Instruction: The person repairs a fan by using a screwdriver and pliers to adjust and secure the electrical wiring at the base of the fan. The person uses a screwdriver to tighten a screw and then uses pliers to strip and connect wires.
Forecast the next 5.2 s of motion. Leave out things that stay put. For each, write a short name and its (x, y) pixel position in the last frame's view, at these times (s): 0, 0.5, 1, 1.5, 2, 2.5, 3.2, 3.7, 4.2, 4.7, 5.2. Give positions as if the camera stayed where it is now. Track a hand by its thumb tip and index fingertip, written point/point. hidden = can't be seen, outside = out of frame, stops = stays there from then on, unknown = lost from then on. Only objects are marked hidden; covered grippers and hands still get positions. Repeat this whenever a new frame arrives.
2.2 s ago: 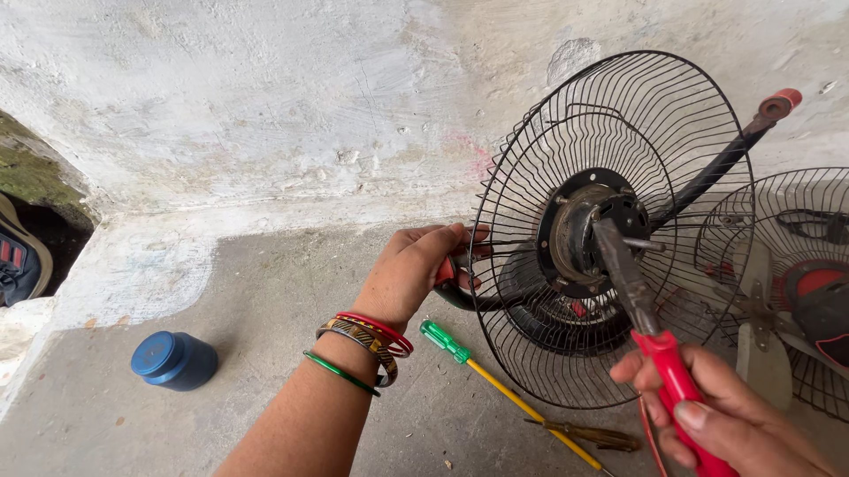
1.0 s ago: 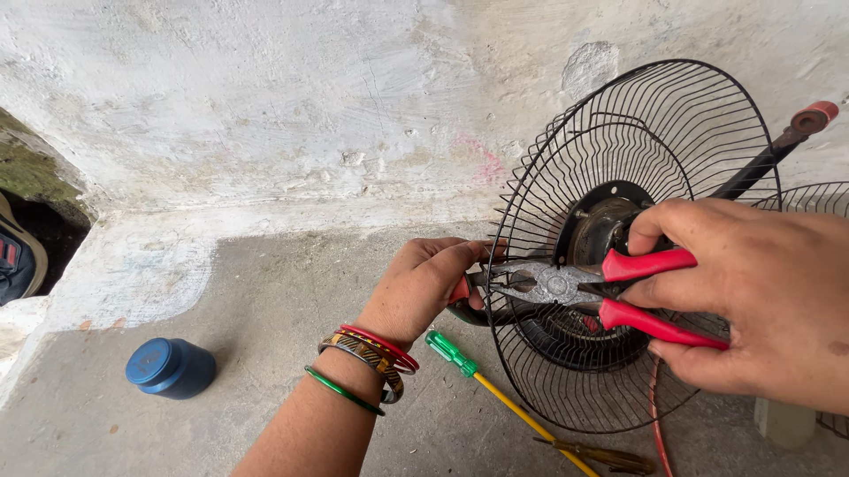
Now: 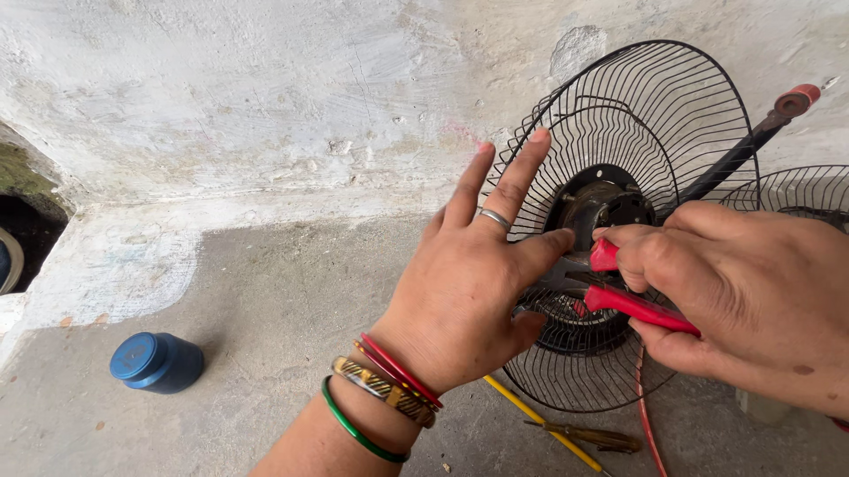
red-handled pliers: (594, 277) (636, 271) (626, 282) (624, 290) (617, 311) (612, 333) (586, 316) (624, 352) (594, 338) (609, 339) (625, 348)
left hand: (518, 309)/(564, 228) (524, 294)/(549, 242) (517, 299)/(547, 243) (450, 184)/(491, 175) (453, 186)/(493, 183) (450, 185)/(487, 183) (495, 212)/(491, 191) (486, 243)/(496, 164) (478, 276)/(530, 160) (513, 298)/(550, 208) (516, 304)/(527, 265)
right hand: (640, 331)/(602, 238) (692, 204)/(641, 234) (703, 236)/(633, 324) (707, 284)/(646, 348) (730, 386)/(645, 344) (702, 411)/(614, 353) (655, 398)/(613, 284) (696, 415)/(669, 412) (680, 444)/(617, 368) (640, 408)/(672, 384) (689, 389)/(638, 381)

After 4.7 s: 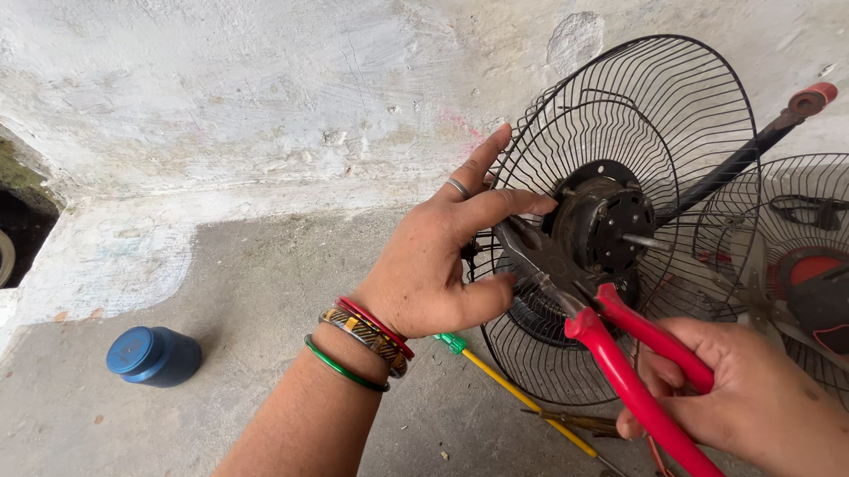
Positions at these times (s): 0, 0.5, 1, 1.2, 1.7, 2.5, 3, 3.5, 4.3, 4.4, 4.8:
red-handled pliers: (606, 327) (622, 335) (636, 302) (620, 275) (611, 255) (596, 268) (587, 269) (593, 265) (622, 296) (622, 293) (614, 282)
left hand: (511, 285)/(547, 194) (513, 292)/(525, 252) (465, 203)/(479, 103) (465, 206)/(482, 103) (467, 211)/(490, 108) (471, 210)/(491, 109) (480, 212)/(495, 116) (508, 257)/(519, 121) (532, 294)/(559, 252) (531, 297)/(563, 252) (455, 160)/(472, 117)
right hand: (636, 395)/(668, 371) (685, 375)/(635, 367) (714, 399)/(700, 351) (720, 365)/(710, 318) (712, 333)/(708, 291) (696, 328)/(597, 206) (654, 328)/(617, 208) (643, 321)/(631, 221) (747, 174)/(630, 316) (742, 198)/(623, 332) (679, 237)/(642, 336)

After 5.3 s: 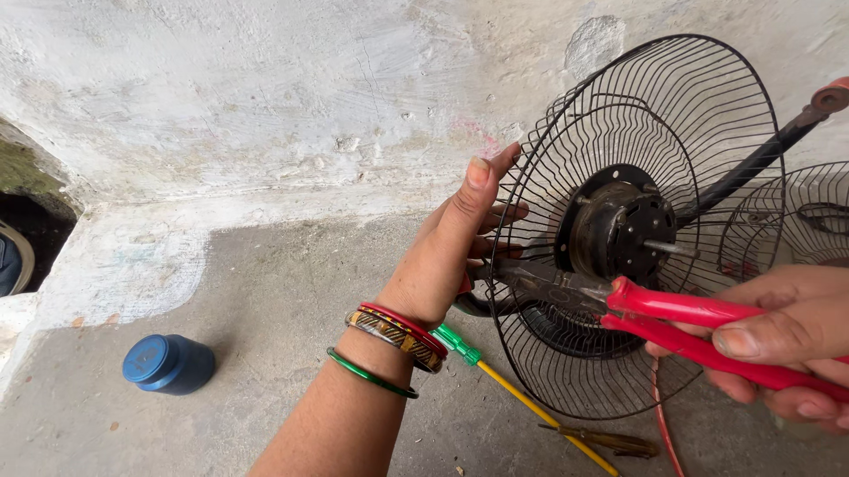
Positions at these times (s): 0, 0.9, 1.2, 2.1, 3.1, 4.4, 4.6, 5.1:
red-handled pliers: (637, 315) (607, 291) (611, 290) (646, 350) (635, 288) (655, 302) (644, 296) (731, 321)
black table fan with wire guard: (618, 231) (624, 242) (624, 239) (630, 242) (622, 238) (634, 248) stops
left hand: (476, 164)/(514, 145) (474, 158)/(511, 161) (485, 175)/(506, 159) (535, 291)/(550, 268) (475, 170)/(474, 143) (605, 243)/(624, 271) (562, 240)/(593, 276) (571, 217)/(548, 290)
right hand: (713, 335)/(664, 345) (704, 351)/(653, 248) (706, 353)/(667, 246) (749, 393)/(731, 326) (696, 363)/(700, 309) (704, 410)/(719, 336) (670, 384)/(678, 304) (741, 392)/(753, 355)

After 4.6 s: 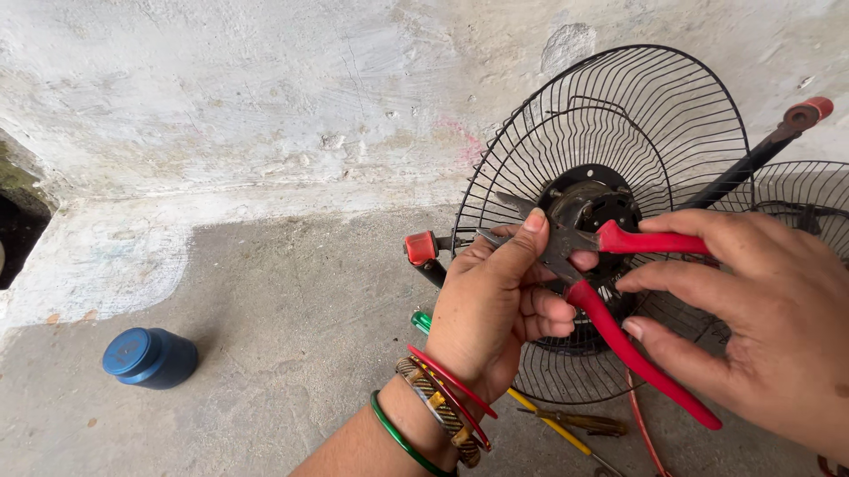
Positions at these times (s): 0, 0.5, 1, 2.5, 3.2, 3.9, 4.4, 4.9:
red-handled pliers: (604, 270) (678, 291) (583, 256) (573, 251) (573, 246) (572, 248) (600, 265) (601, 263)
left hand: (531, 220)/(559, 254) (535, 194)/(517, 264) (446, 161)/(440, 158) (449, 156)/(464, 188) (491, 193)/(458, 163) (522, 208)/(550, 225) (519, 208)/(553, 234) (375, 98)/(427, 146)
right hand: (627, 350)/(633, 278) (693, 361)/(704, 328) (611, 313)/(639, 284) (594, 284)/(577, 212) (598, 270)/(574, 211) (619, 296)/(587, 222) (666, 240)/(634, 295) (660, 252)/(637, 291)

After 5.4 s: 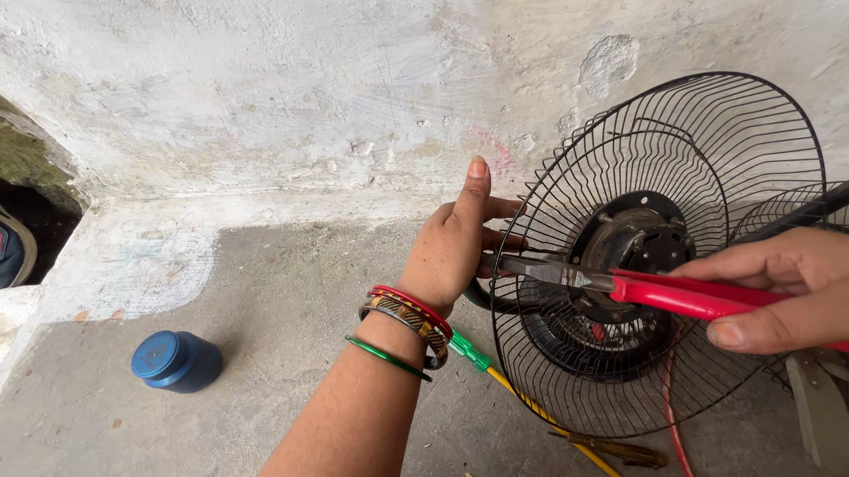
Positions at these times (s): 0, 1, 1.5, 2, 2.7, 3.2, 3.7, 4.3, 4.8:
red-handled pliers: (643, 290) (637, 351) (641, 337) (641, 277) (609, 310) (676, 330) (644, 329) (673, 298) (699, 298)
left hand: (474, 162)/(520, 212) (484, 173)/(506, 220) (490, 172)/(511, 223) (490, 173)/(513, 223) (497, 168)/(518, 227) (504, 174)/(520, 225) (490, 167)/(496, 190) (641, 273)/(663, 298) (669, 283)/(695, 298)
right hand: (715, 331)/(680, 284) (690, 410)/(677, 336) (717, 430)/(704, 404) (713, 356)/(723, 304) (705, 407)/(673, 307) (727, 313)/(721, 296) (716, 321)/(704, 324) (745, 396)/(749, 304) (748, 417)/(755, 350)

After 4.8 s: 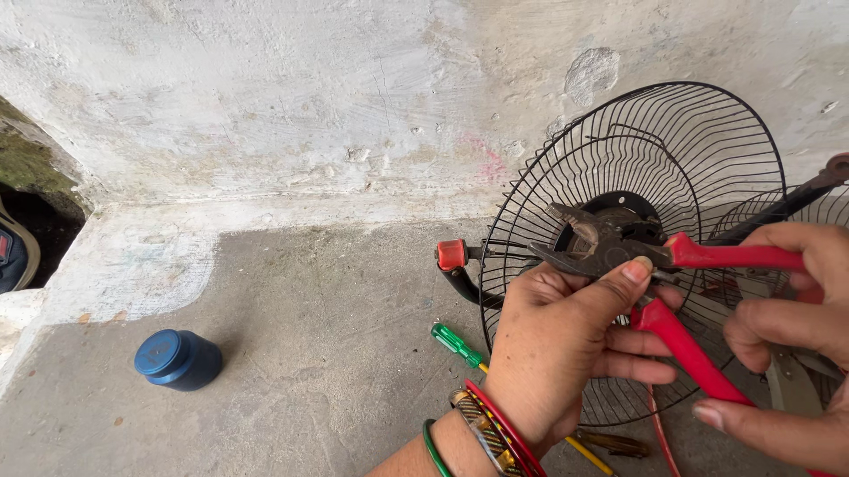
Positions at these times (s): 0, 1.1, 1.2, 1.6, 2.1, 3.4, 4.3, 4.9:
red-handled pliers: (670, 284) (607, 273) (605, 275) (603, 275) (604, 252) (545, 465) stops
black table fan with wire guard: (616, 249) (617, 248) (616, 250) (616, 250) (618, 247) (626, 264) (633, 252) (632, 248)
left hand: (637, 263)/(660, 277) (469, 179)/(496, 205) (472, 180)/(497, 208) (480, 182)/(500, 216) (502, 185)/(503, 218) (511, 189)/(511, 216) (503, 179)/(508, 215) (510, 182)/(507, 213)
right hand: (717, 397)/(724, 335) (656, 349)/(664, 307) (659, 351)/(665, 310) (661, 335)/(649, 258) (659, 263)/(609, 231) outside/(574, 444) (512, 244)/(499, 246) (514, 250)/(500, 242)

